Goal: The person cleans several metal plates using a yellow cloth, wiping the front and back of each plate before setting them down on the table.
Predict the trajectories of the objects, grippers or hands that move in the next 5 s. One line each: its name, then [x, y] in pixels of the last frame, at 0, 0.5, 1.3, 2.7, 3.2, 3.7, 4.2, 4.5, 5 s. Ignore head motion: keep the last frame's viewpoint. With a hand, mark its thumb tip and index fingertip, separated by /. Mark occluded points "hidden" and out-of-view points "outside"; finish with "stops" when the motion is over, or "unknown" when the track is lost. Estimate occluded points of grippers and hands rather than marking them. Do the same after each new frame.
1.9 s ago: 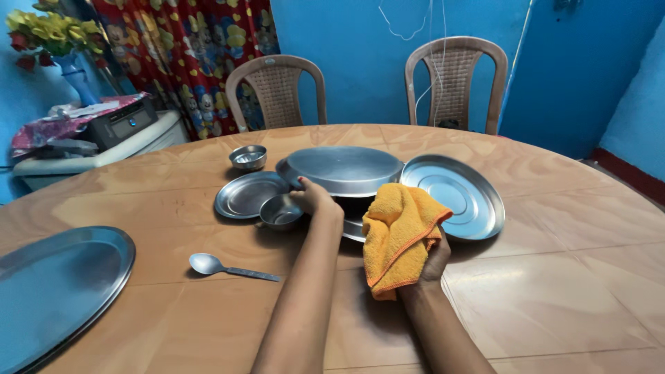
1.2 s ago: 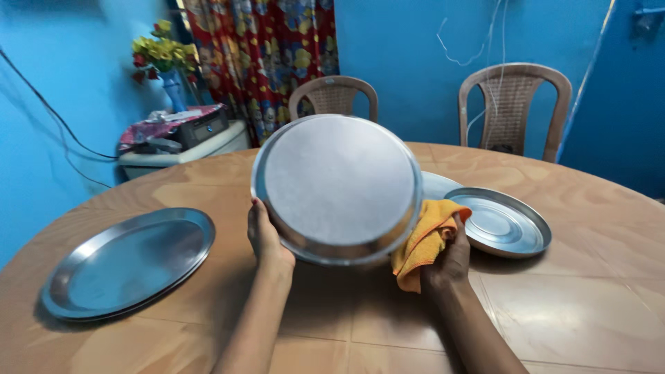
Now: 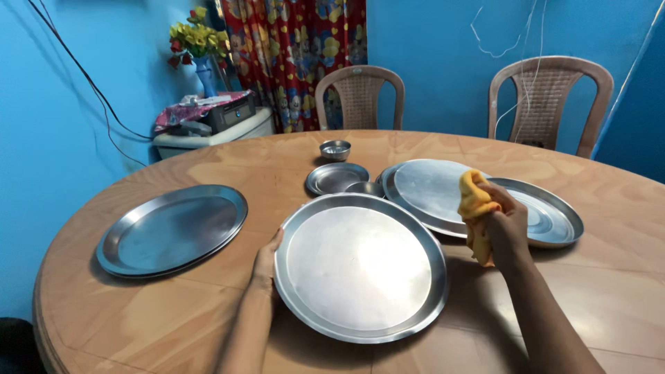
large round steel plate: [361, 267] [376, 273] [386, 280] [385, 282] [390, 283] [391, 283] [395, 285] [396, 287] [400, 288]
yellow cloth: [477, 213] [397, 251] [407, 298] [420, 301] [379, 239] [368, 307] [356, 300] [342, 252] [422, 230]
left hand: [282, 228]/[304, 228] [293, 232]/[299, 226] [302, 246]/[296, 229] [259, 228]/[293, 227] [271, 224]/[295, 227] [264, 227]/[294, 226] [265, 226]/[296, 226] [265, 228]/[298, 229] [312, 243]/[302, 231]
right hand: [482, 209]/[476, 186] [386, 258]/[368, 233] [405, 315]/[379, 300] [423, 323]/[393, 310] [365, 248]/[363, 230] [376, 338]/[338, 321] [374, 334]/[322, 315] [333, 273]/[313, 247] [393, 238]/[398, 211]

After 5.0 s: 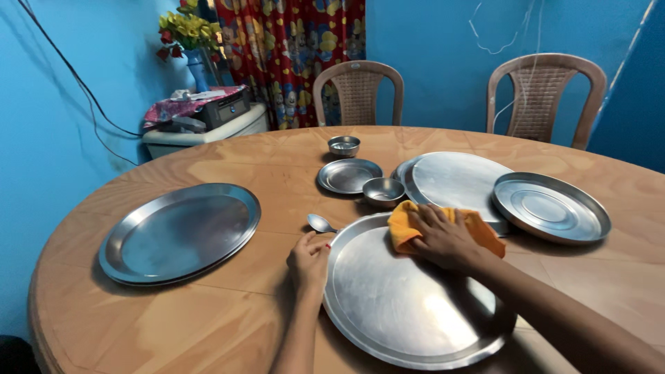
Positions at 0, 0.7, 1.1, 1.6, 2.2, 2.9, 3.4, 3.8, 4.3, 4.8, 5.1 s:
large round steel plate: [419, 290] [414, 289] [417, 289] [417, 290] [407, 291] [416, 292] [415, 288] [404, 285] [405, 283] [402, 287] [400, 288]
yellow cloth: [439, 230] [442, 319] [380, 269] [381, 290] [486, 313] [392, 242] [387, 287] [404, 308] [411, 306] [409, 313] [406, 312]
left hand: [325, 245]/[313, 232] [312, 230]/[318, 234] [275, 229]/[310, 226] [276, 233]/[307, 226] [328, 250]/[315, 230] [319, 235]/[316, 231] [300, 226]/[314, 230] [322, 249]/[314, 237] stops
right hand: [409, 238]/[412, 210] [409, 358]/[383, 328] [344, 289]/[322, 262] [354, 312]/[332, 288] [496, 350]/[461, 348] [357, 257]/[347, 225] [355, 321]/[333, 288] [380, 330]/[355, 308] [379, 332]/[354, 317] [381, 346]/[354, 324] [378, 342]/[353, 324]

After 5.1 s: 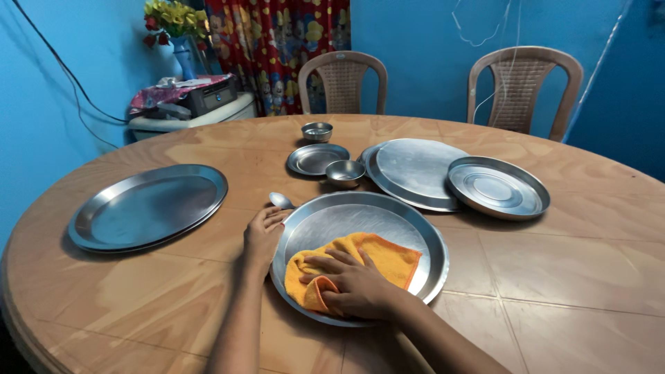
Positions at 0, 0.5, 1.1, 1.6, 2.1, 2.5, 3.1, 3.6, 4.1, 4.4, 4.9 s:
large round steel plate: [359, 258] [362, 255] [365, 258] [365, 255] [372, 256] [368, 248] [367, 248] [369, 252] [369, 249] [367, 249] [373, 251]
yellow cloth: [350, 271] [348, 267] [345, 265] [399, 223] [382, 209] [343, 245] [418, 231] [360, 216] [353, 267] [411, 258] [396, 205]
left hand: [282, 222]/[280, 206] [283, 222]/[280, 207] [283, 221]/[280, 203] [276, 208]/[281, 205] [288, 218]/[285, 206] [282, 210]/[280, 206] [282, 210]/[279, 208] [264, 199]/[280, 204] [272, 201]/[279, 205] [284, 212]/[282, 205] [282, 214]/[283, 206]
right hand: [322, 295]/[303, 282] [321, 292]/[303, 278] [322, 289]/[300, 273] [363, 241]/[356, 222] [343, 226]/[341, 207] [319, 256]/[303, 244] [403, 248]/[388, 233] [321, 229]/[322, 214] [333, 295]/[338, 296] [398, 289]/[384, 283] [360, 218]/[357, 202]

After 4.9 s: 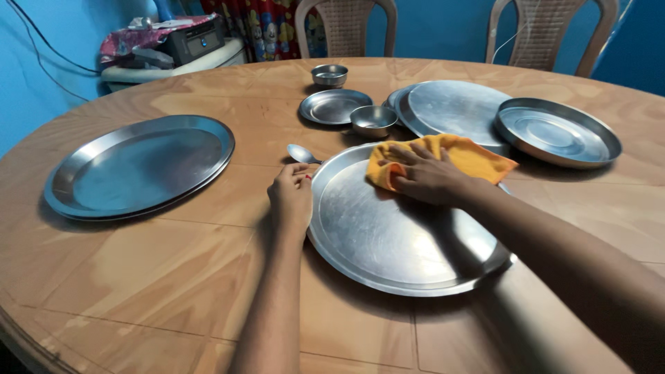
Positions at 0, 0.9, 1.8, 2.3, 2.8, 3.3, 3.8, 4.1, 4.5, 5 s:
large round steel plate: [412, 218] [420, 223] [423, 156] [461, 175] [457, 151] [431, 128] [388, 145] [381, 140] [376, 148] [509, 155]
yellow cloth: [436, 164] [447, 241] [552, 72] [525, 51] [529, 36] [500, 24] [498, 99] [504, 139] [508, 141] [551, 33]
left hand: [304, 177]/[304, 167] [312, 181]/[312, 184] [429, 119]/[417, 132] [465, 37]/[427, 69] outside/[406, 35] outside/[299, 50] [219, 53]/[239, 122] [202, 56]/[234, 117] [226, 106]/[242, 138] [464, 5]/[417, 39]
right hand: [394, 181]/[388, 162] [429, 282]/[395, 262] [571, 19]/outside outside outside outside [538, 8]/[503, 58] [558, 66]/[506, 105] [550, 67]/[509, 113] outside

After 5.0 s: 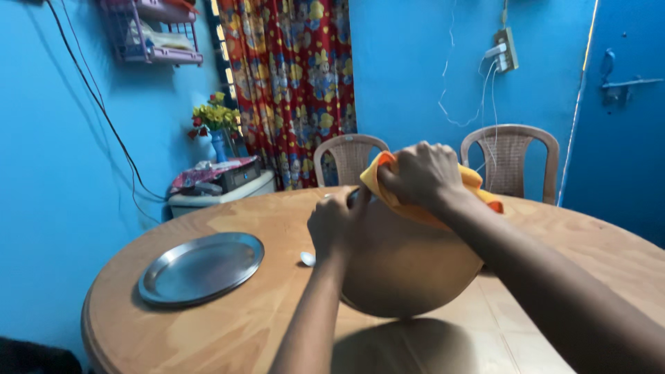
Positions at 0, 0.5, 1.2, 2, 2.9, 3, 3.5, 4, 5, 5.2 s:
large round steel plate: [409, 247] [388, 244] [389, 239] [365, 243] [407, 253] [408, 251] [391, 242] [365, 245] [393, 254] [393, 254]
yellow cloth: [418, 189] [387, 185] [429, 190] [450, 261] [411, 194] [404, 193] [432, 188] [448, 273] [399, 189] [398, 188]
left hand: [369, 184]/[358, 192] [326, 196]/[324, 212] [313, 200]/[314, 224] [271, 231]/[280, 247] [352, 178]/[357, 206] [346, 183]/[353, 206] [300, 201]/[321, 220] [264, 226]/[285, 242] [342, 177]/[347, 199] [332, 182]/[338, 202]
right hand: [384, 165]/[403, 173] [355, 159]/[368, 158] [419, 151]/[424, 169] [479, 220]/[450, 240] [374, 174]/[390, 171] [374, 170]/[387, 166] [437, 150]/[439, 156] [475, 235]/[454, 248] [371, 171]/[379, 164] [376, 163]/[384, 158]

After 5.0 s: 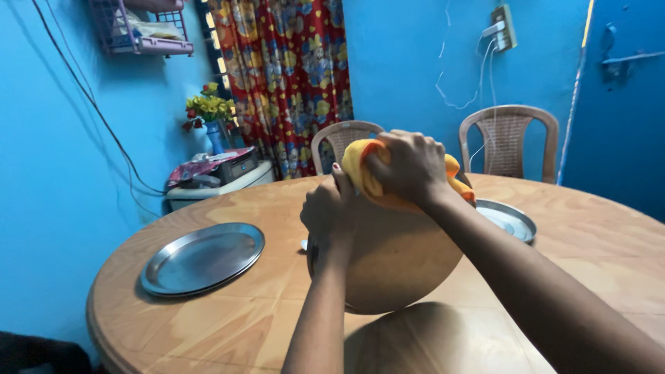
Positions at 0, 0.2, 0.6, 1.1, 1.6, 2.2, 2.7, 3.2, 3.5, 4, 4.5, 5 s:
large round steel plate: [391, 239] [391, 239] [381, 235] [375, 233] [369, 235] [346, 239] [346, 238] [418, 236] [404, 232] [400, 227] [393, 226] [365, 231]
yellow cloth: [395, 175] [393, 174] [408, 174] [421, 185] [449, 226] [427, 258] [436, 239] [421, 170] [401, 171] [419, 166] [461, 204] [433, 272]
left hand: [338, 166]/[344, 187] [329, 171]/[336, 191] [307, 179]/[322, 197] [278, 191]/[300, 208] [278, 192]/[298, 208] [246, 218]/[267, 228] [252, 213]/[267, 219] [354, 154]/[362, 179] [341, 168]/[348, 187] [314, 176]/[329, 189] [303, 182]/[319, 200] [263, 213]/[288, 226]
right hand: [366, 158]/[374, 151] [371, 151]/[379, 145] [401, 144]/[406, 144] [423, 151]/[424, 155] [463, 188]/[451, 207] [451, 224]/[431, 231] [454, 197]/[434, 218] [380, 153]/[400, 158] [374, 153]/[385, 146] [406, 142]/[423, 139] [463, 167]/[466, 178] [467, 240]/[449, 251]

